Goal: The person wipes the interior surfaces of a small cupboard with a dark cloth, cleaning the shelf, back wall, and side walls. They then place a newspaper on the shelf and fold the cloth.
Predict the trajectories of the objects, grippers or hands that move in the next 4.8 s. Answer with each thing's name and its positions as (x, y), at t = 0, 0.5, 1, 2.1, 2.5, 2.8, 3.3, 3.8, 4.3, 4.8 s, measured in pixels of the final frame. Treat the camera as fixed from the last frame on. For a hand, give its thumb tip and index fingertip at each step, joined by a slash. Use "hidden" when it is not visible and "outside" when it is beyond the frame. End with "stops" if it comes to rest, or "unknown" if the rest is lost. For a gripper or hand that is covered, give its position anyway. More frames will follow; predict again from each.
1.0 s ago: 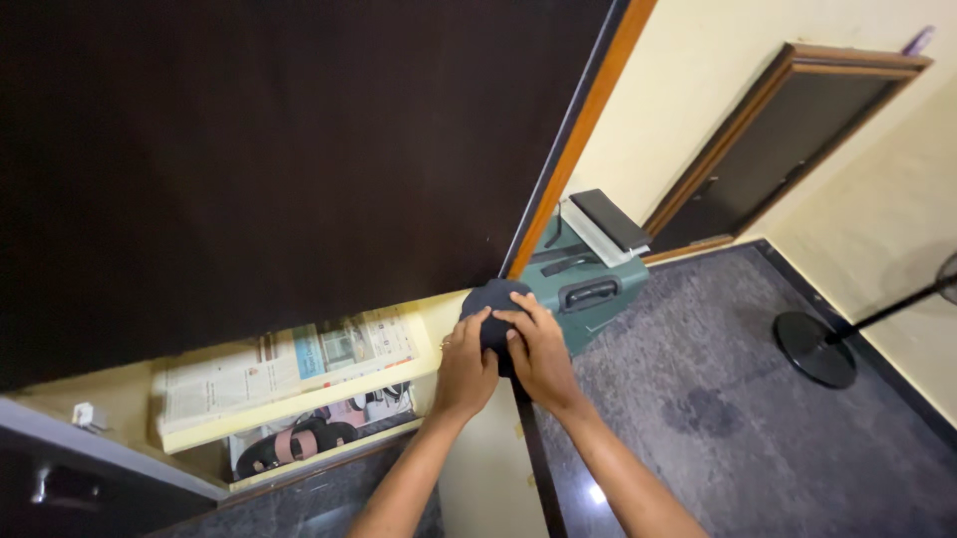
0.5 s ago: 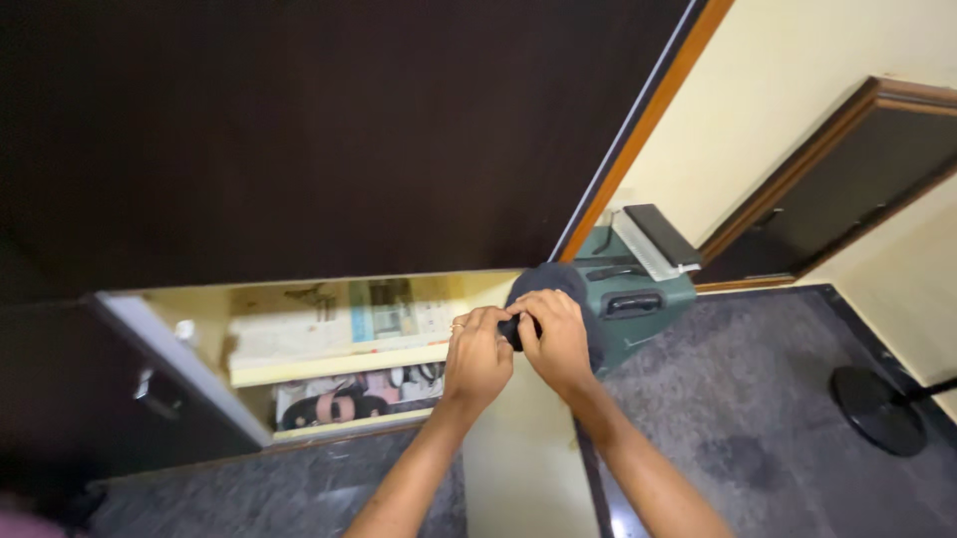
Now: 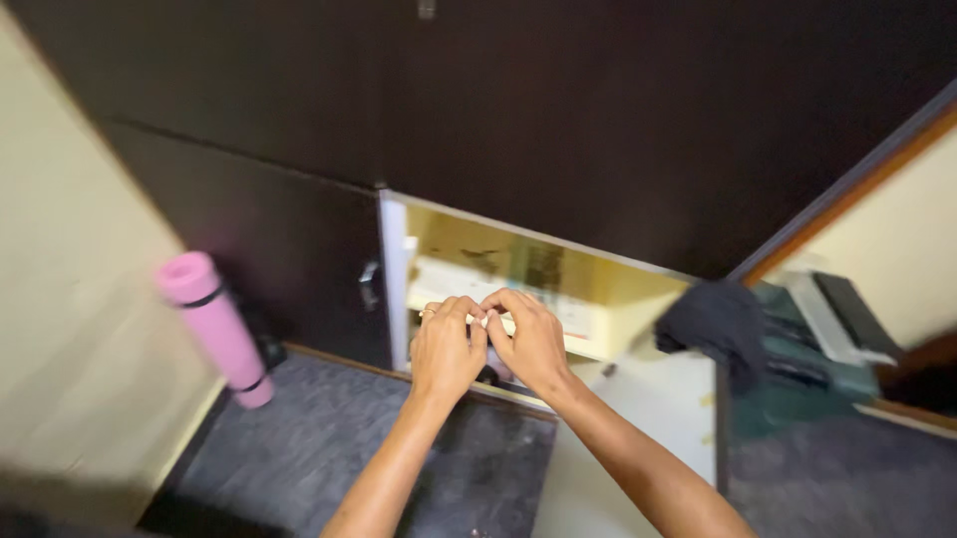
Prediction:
left hand: (479, 322)/(476, 319) (243, 383)/(238, 385) outside outside outside outside outside outside outside (8, 532)/outside
right hand: (490, 315)/(489, 310) (254, 370)/(250, 364) outside outside outside outside outside outside outside outside

